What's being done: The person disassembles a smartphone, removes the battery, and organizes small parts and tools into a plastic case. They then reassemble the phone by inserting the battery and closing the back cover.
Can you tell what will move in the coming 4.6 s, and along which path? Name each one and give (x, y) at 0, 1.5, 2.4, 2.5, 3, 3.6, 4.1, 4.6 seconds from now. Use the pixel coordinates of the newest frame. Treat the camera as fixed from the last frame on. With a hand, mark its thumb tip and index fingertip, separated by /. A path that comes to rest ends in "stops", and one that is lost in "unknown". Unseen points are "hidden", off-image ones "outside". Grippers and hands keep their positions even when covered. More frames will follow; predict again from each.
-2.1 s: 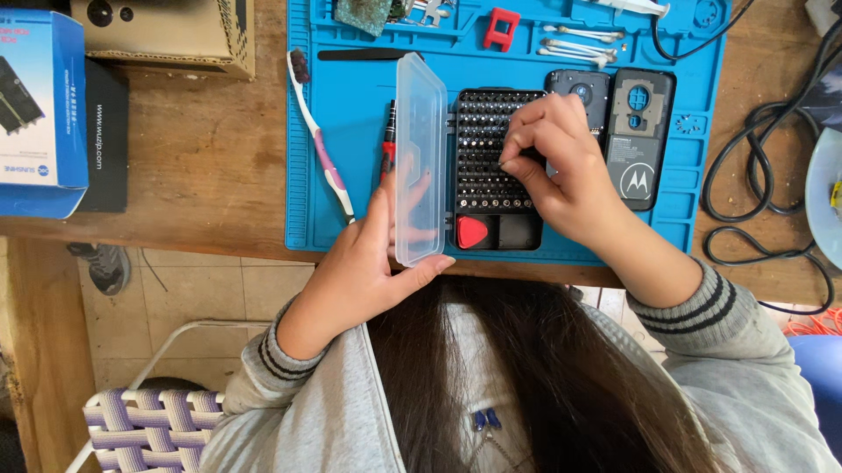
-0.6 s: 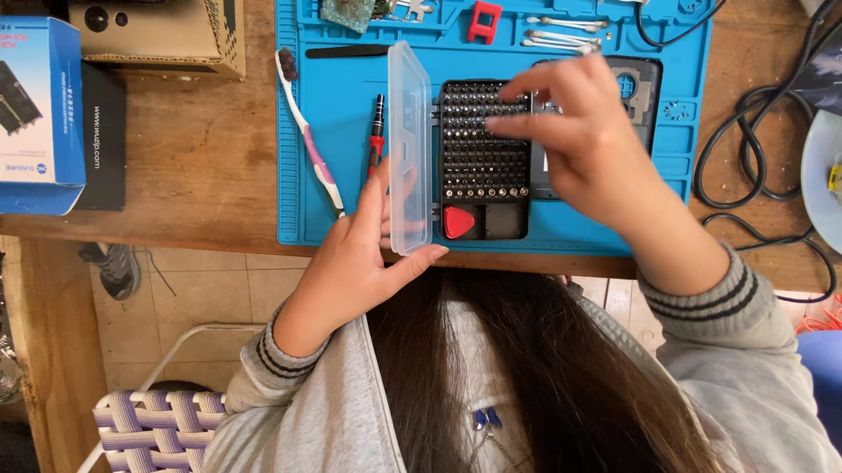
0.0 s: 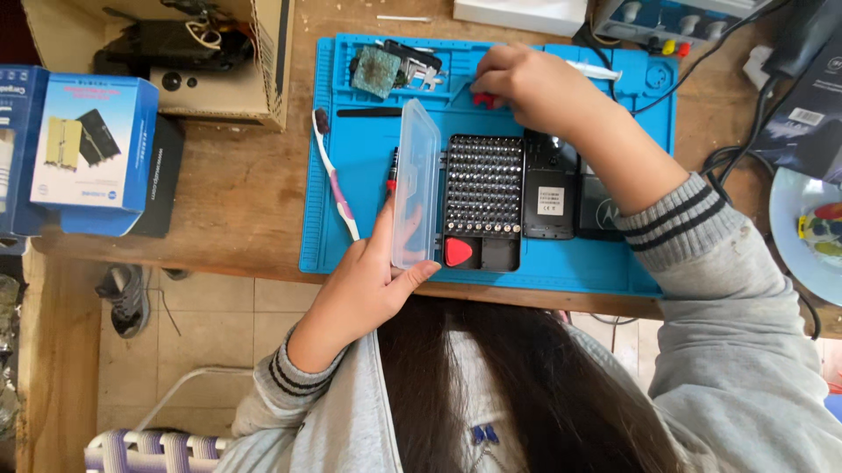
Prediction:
black tool case with clear lids: (471, 201) (484, 184) (485, 193) (488, 193) (485, 198) (465, 200) (433, 170) (449, 170)
small red magnetizer block: (485, 97) (502, 248) (500, 254) (500, 254) (500, 254) (460, 261) hidden hidden
left hand: (436, 265)/(403, 184) (451, 273)/(439, 174) (418, 245)/(392, 167) (438, 257)/(415, 174) (448, 241)/(446, 196) (437, 239)/(407, 163) (393, 213)/(400, 173) (389, 205)/(441, 197)
right hand: (506, 96)/(476, 90) (508, 284)/(495, 264) (512, 274)/(509, 212) (507, 270)/(510, 206) (530, 243)/(530, 204) (473, 262)/(476, 266) (405, 296)/(402, 290) (454, 245)/(461, 211)

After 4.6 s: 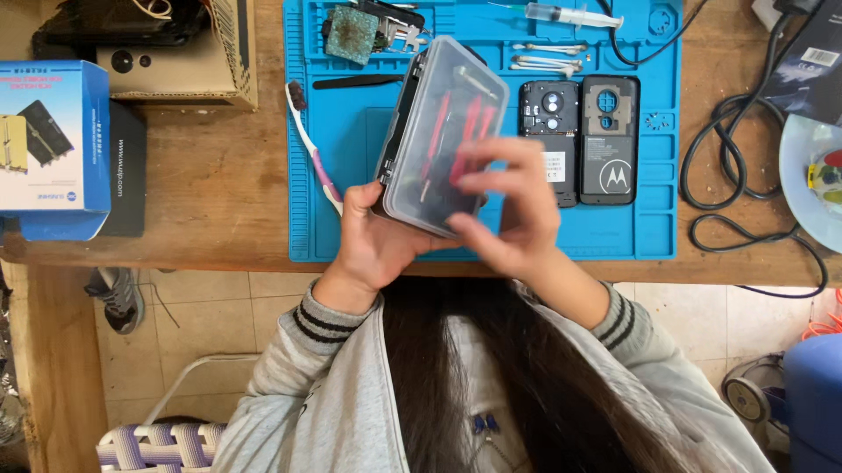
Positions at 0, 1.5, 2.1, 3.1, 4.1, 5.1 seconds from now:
black tool case with clear lids: (441, 135) (471, 147) (478, 147) (465, 155) stops
red and black screwdriver: (389, 144) (389, 144) (389, 144) (376, 153) (486, 171) (463, 153)
left hand: (378, 179)/(433, 165) (461, 233)/(436, 167) (453, 236)/(426, 177) (389, 172)/(363, 134) (450, 152)/(450, 121) (464, 211)/(433, 214)
right hand: (454, 221)/(460, 182) (502, 173)/(526, 138) (495, 166)/(541, 136) (529, 96)/(534, 98) (456, 127)/(444, 110) (456, 101)/(458, 116)

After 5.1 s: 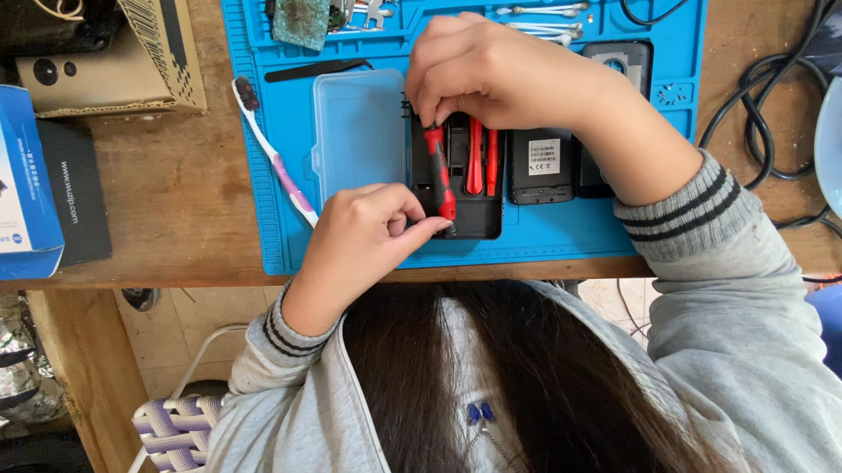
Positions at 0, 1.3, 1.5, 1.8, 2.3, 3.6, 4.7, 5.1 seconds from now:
red and black screwdriver: (438, 164) (423, 147) stops
black curved tweezers: (318, 68) (318, 68) (318, 68) (322, 68) (330, 55) (456, 159) stops
left hand: (445, 223)/(411, 229) (386, 173)/(376, 125) (296, 78)/(284, 52) (305, 88)/(285, 63) (297, 77)/(308, 81) (456, 162)/(432, 131) (448, 151)/(443, 107) (456, 138)/(438, 113)
right hand: (427, 101)/(429, 120) (496, 44)/(430, 60) (495, 32)/(453, 44) (474, 66)/(442, 62) (462, 61)/(459, 51) (466, 102)/(473, 103) (476, 76)/(486, 80) (458, 85)/(464, 77)

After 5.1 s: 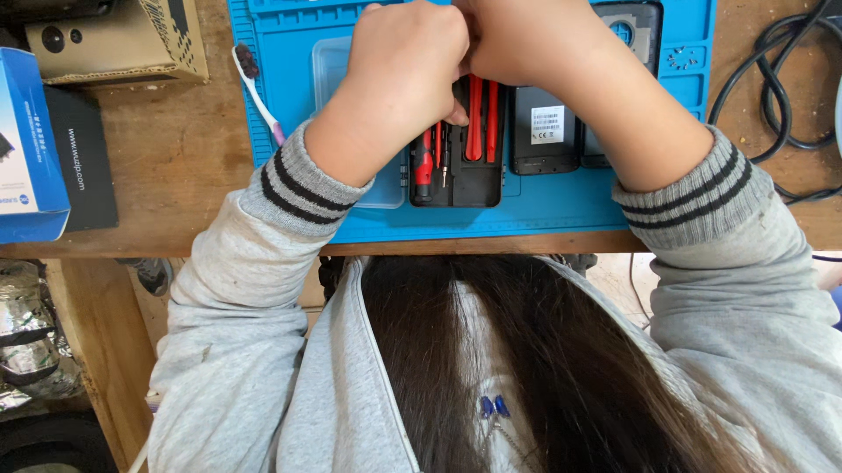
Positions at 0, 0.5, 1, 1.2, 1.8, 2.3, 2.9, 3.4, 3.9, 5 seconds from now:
black tool case with clear lids: (454, 134) (454, 134) (454, 134) (454, 134) (438, 112) (442, 117) (437, 119) (435, 117) (439, 116) (446, 120)
left hand: (460, 110)/(442, 84) (432, 78)/(385, 52) (358, 117)/(307, 115) (356, 99)/(301, 90) (457, 203)/(428, 170) (456, 223)/(438, 179) (462, 217)/(443, 179) (461, 201)/(426, 186) (463, 191)/(451, 162) (451, 185)/(467, 143)
right hand: (462, 56)/(469, 48) (492, 9)/(514, 5) (531, 105)/(511, 87) (484, 64)/(463, 56) (485, 19)/(477, 35) (457, 72)/(459, 39) (462, 66)/(461, 42) (456, 73)/(472, 47) (465, 77)/(480, 38) (456, 99)/(467, 62)

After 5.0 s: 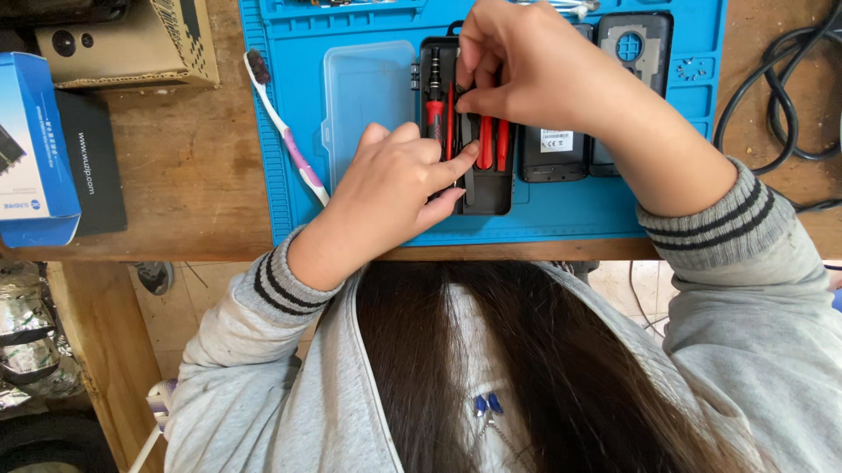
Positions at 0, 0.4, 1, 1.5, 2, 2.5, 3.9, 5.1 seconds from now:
black curved tweezers: (468, 142) (468, 136) (468, 145) (466, 147) (466, 146) (466, 144) (466, 125) (471, 125)
left hand: (458, 192)/(475, 150) (463, 196)/(476, 147) (462, 193)/(451, 177) (460, 190)/(457, 177) (458, 192)/(460, 173) (459, 190)/(458, 180) (457, 186)/(459, 174) (476, 176)/(462, 107)
right hand: (465, 106)/(478, 71) (461, 105)/(481, 78) (466, 98)/(510, 66) (464, 99)/(508, 74) (464, 94)/(489, 76) (457, 94)/(487, 77) (472, 73)/(490, 57) (472, 67)/(468, 72)

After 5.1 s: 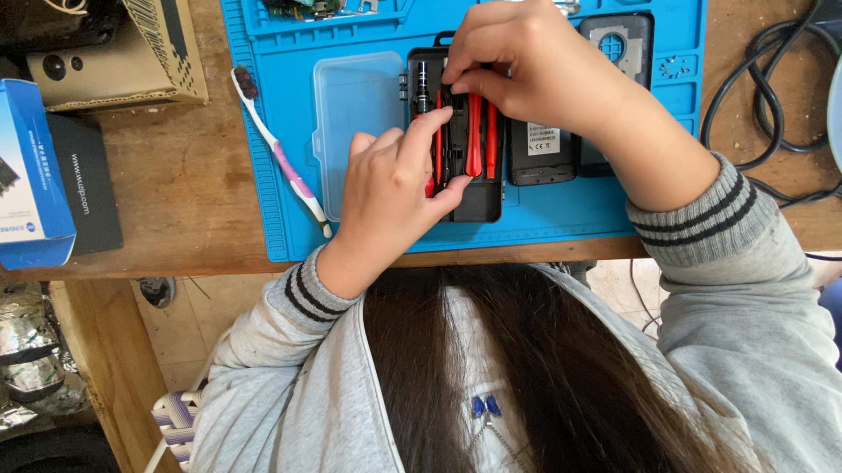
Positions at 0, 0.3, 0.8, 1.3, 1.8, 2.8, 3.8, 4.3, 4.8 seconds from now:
left hand: (464, 181)/(446, 114) (465, 175)/(460, 135) (470, 177)/(464, 142) (472, 190)/(455, 118) (469, 204)/(454, 127) (470, 189)/(456, 128) (471, 191)/(449, 129) (377, 140)/(335, 130) (306, 135)/(289, 154)
right hand: (455, 75)/(450, 81) (456, 69)/(448, 79) (468, 69)/(461, 77) (484, 79)/(463, 80) (509, 59)/(467, 68) (478, 62)/(471, 60) (483, 104)/(483, 99) (568, 46)/(549, 51) (551, 77)/(547, 67)

